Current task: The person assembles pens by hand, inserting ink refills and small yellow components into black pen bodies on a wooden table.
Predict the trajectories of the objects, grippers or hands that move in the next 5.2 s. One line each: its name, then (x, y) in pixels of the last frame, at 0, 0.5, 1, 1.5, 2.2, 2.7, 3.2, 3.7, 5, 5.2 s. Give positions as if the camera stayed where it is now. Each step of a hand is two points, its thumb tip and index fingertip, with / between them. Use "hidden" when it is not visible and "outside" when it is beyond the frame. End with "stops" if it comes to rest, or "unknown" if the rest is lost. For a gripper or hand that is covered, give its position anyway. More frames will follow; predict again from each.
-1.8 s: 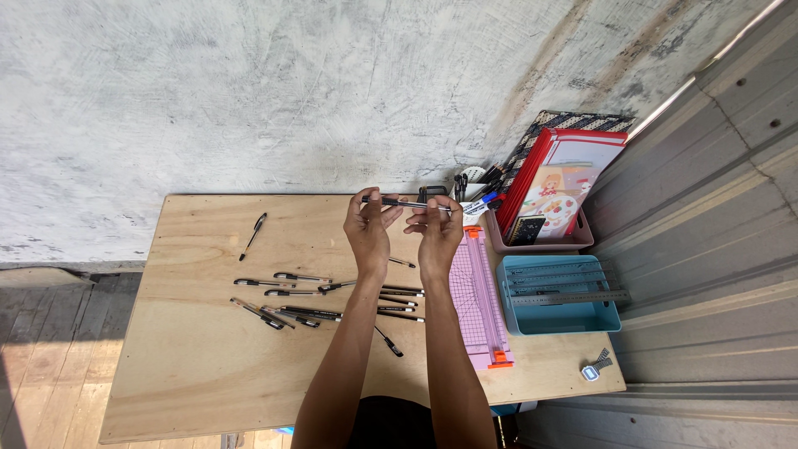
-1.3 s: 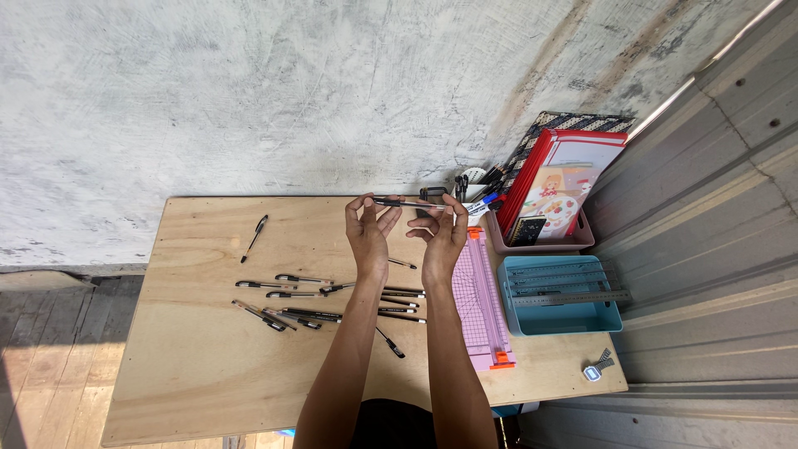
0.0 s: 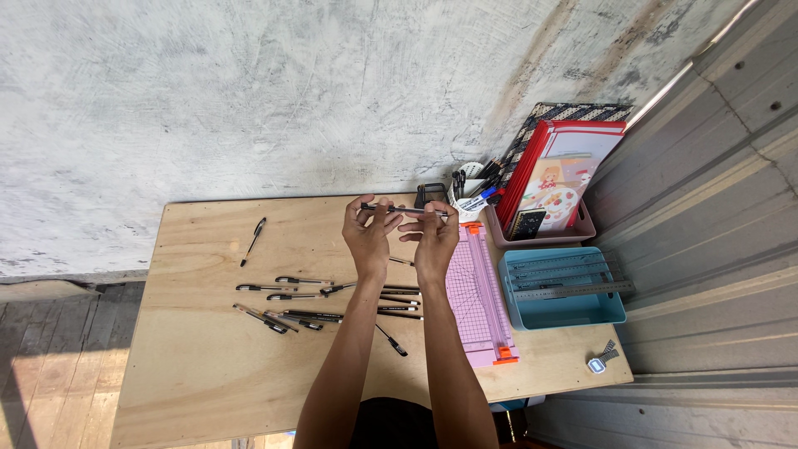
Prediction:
black capped gel pen: (404, 210) (402, 212) (412, 207) (414, 207) (411, 210) (413, 207) (412, 209) (408, 211) (432, 214) (455, 202)
left hand: (382, 201)/(375, 197) (388, 204)/(374, 191) (372, 199)/(379, 195) (380, 197)/(386, 194) (383, 202)/(384, 192) (372, 198)/(383, 201) (392, 207)/(384, 190) (370, 200)/(381, 196) (429, 212)/(424, 206) (456, 206)/(452, 200)
right hand: (431, 206)/(430, 206) (413, 209)/(426, 202) (455, 209)/(440, 202) (440, 205)/(439, 196) (437, 207)/(437, 202) (451, 207)/(445, 206) (439, 210)/(440, 203) (444, 207)/(435, 199) (475, 219)/(472, 209) (459, 205)/(458, 196)

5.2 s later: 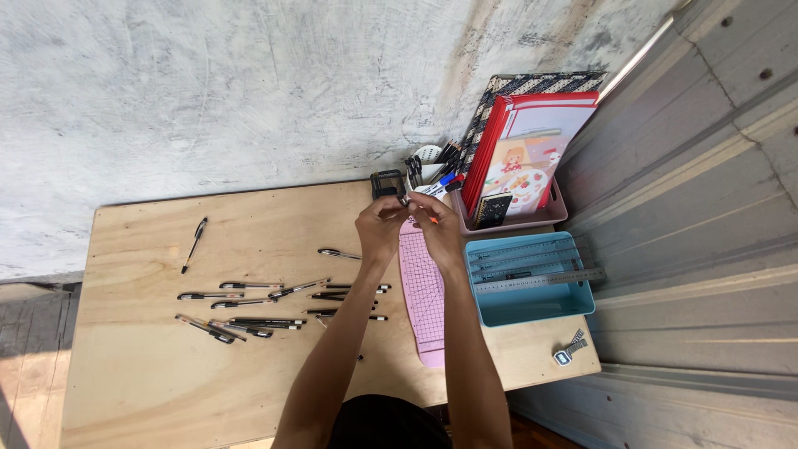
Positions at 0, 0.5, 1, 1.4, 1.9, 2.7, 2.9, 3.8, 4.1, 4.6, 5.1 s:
black capped gel pen: (407, 202) (424, 156) (404, 162) (406, 165) stops
clear pen barrel with black grip: (342, 253) (342, 253) (342, 253) (342, 253) (342, 253) (336, 259) (332, 266) (276, 258) (261, 264) (258, 265) (278, 255)
pen cap with black clip: (328, 251) (328, 251) (328, 251) (328, 251) (328, 251) (327, 254) (324, 266) (261, 255) (251, 262) (250, 262) (265, 252)
left hand: (408, 207)/(403, 200) (422, 163)/(422, 157) (397, 165)/(394, 156) (400, 172)/(397, 162) (366, 199)/(363, 189) (320, 270)/(325, 254) (323, 273)/(319, 259) (265, 257)/(264, 247) (252, 267)/(255, 257) (248, 268)/(255, 257) (272, 254)/(279, 249)
right hand: (411, 207)/(410, 195) (425, 158)/(426, 149) (411, 170)/(413, 160) (411, 172)/(418, 165) (396, 197)/(399, 194) (349, 271)/(347, 258) (346, 270)/(345, 265) (296, 264)/(298, 255) (266, 270)/(272, 262) (261, 269)/(265, 262) (280, 259)/(291, 261)

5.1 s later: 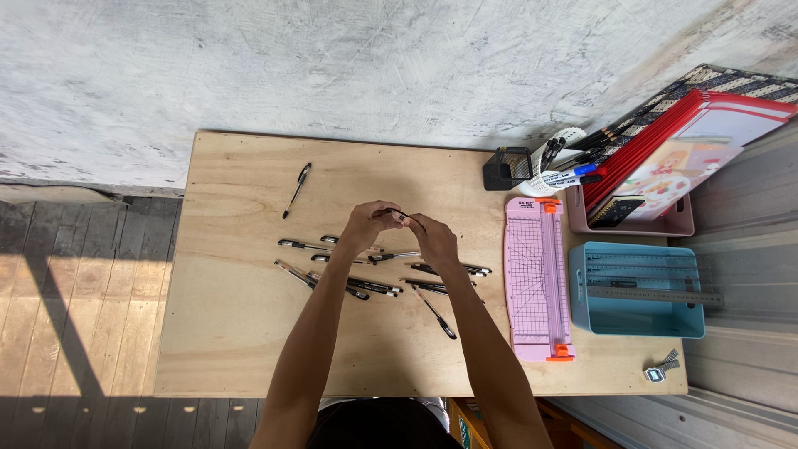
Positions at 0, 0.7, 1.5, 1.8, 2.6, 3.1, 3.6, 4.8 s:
clear pen barrel with black grip: (405, 217) (398, 209) (415, 217) (419, 197) (413, 209) (419, 220) (433, 217) (441, 213)
small metal pen tip cone: hidden hidden (405, 209) (409, 188) (407, 199) (405, 208) (409, 203) (383, 182)
left hand: (395, 214)/(399, 210) (388, 197)/(389, 208) (379, 223)/(379, 207) (395, 187)/(404, 186) (398, 198)/(414, 193) (405, 194)/(406, 201) (407, 195)/(410, 196) (384, 183)/(381, 178)
right hand: (405, 222)/(408, 224) (394, 209)/(394, 207) (414, 222)/(412, 215) (415, 200)/(407, 201) (411, 213)/(398, 213) (407, 219)/(394, 214) (420, 220)/(412, 208) (439, 217)/(434, 209)

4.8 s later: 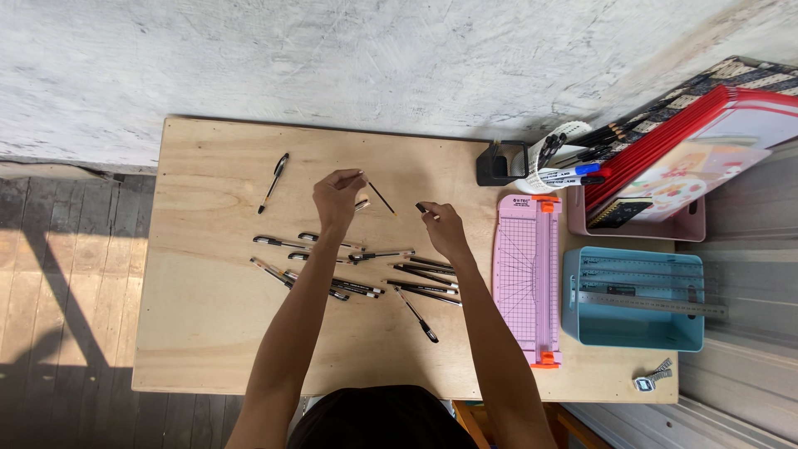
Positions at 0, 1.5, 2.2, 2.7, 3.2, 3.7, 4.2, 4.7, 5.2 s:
clear pen barrel with black grip: (426, 211) (410, 215) stops
small metal pen tip cone: (363, 176) (394, 200) stops
thin black ink refill: (380, 197) (405, 211) stops
black ink refill with yellow end: hidden hidden hidden hidden (507, 132) (517, 140) (626, 178) (550, 247) (458, 264)
left hand: (363, 177)/(361, 172) (369, 217)/(362, 214) (401, 220)/(396, 217) (490, 164)/(490, 153) (487, 146)/(476, 134) (488, 163)/(479, 143) (504, 175)/(506, 167) (484, 215)/(483, 187) (399, 225)/(393, 197)
right hand: (425, 214)/(420, 204) (416, 227)/(420, 213) (454, 229)/(456, 217) (510, 171)/(510, 156) (496, 142)/(488, 131) (499, 155)/(500, 146) (603, 157)/(603, 146) (509, 212)/(495, 205) (450, 212)/(435, 210)

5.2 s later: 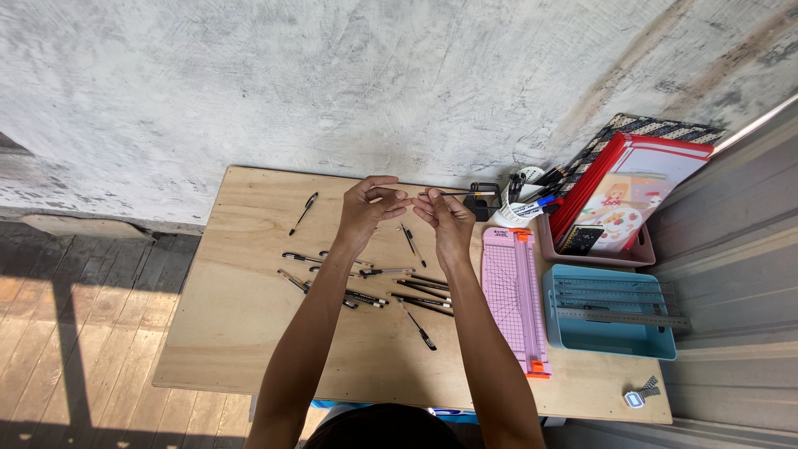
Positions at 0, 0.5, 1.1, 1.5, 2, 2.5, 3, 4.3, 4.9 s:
thin black ink refill: (408, 239) (408, 239) (408, 239) (408, 239) (408, 239) (408, 239) (411, 235) (412, 205) (417, 210)
black ink refill with yellow end: (434, 196) (415, 193) (380, 209) (375, 212) (382, 214) stops
left hand: (400, 195)/(397, 181) (368, 199)/(367, 197) (359, 215)/(359, 218) (357, 215)/(355, 219) (366, 218)/(365, 220) (400, 240)/(396, 239) (380, 224)/(379, 225) (394, 199)/(394, 193) (403, 206)/(400, 195)
right hand: (434, 192)/(425, 195) (400, 203)/(412, 192) (388, 209)/(394, 206) (380, 211)/(379, 217) (406, 205)/(408, 212) (406, 247)/(412, 247) (410, 250)/(416, 250) (420, 213)/(421, 205) (427, 221)/(428, 211)

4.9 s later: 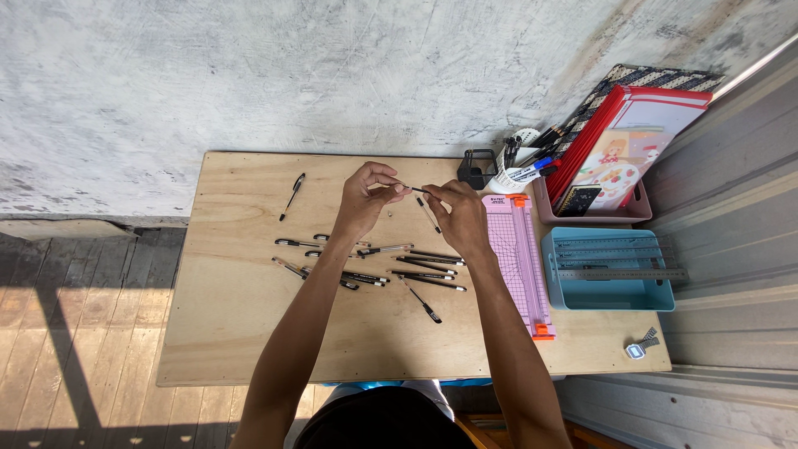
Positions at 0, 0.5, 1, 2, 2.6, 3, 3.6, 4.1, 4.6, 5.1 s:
clear pen barrel with black grip: (429, 215) (429, 215) (429, 215) (429, 215) (429, 215) (429, 215) (429, 215) (416, 204) (408, 196) (422, 171)
thin black ink refill: (414, 188) (452, 189) (523, 190) (487, 134) (476, 133) (475, 134) hidden hidden hidden hidden
black ink refill with yellow end: (373, 194) (373, 194) (373, 194) (373, 194) (373, 194) (373, 194) (373, 194) (373, 194) (378, 181) (382, 158)
left hand: (399, 185)/(395, 174) (430, 190)/(426, 174) (487, 196)/(491, 189) (464, 158)/(465, 153) (459, 158)/(458, 156) (453, 159)/(452, 155) (384, 191)/(382, 187) (366, 206)/(361, 203) (373, 192)/(372, 192) (378, 168)/(384, 163)
right hand: (427, 199)/(426, 188) (455, 199)/(455, 189) (509, 205)/(505, 195) (478, 146)/(480, 139) (465, 156)/(468, 151) (465, 157)/(470, 151) (432, 195)/(436, 188) (417, 207)/(418, 203) (410, 196)/(409, 197) (415, 171)/(412, 162)

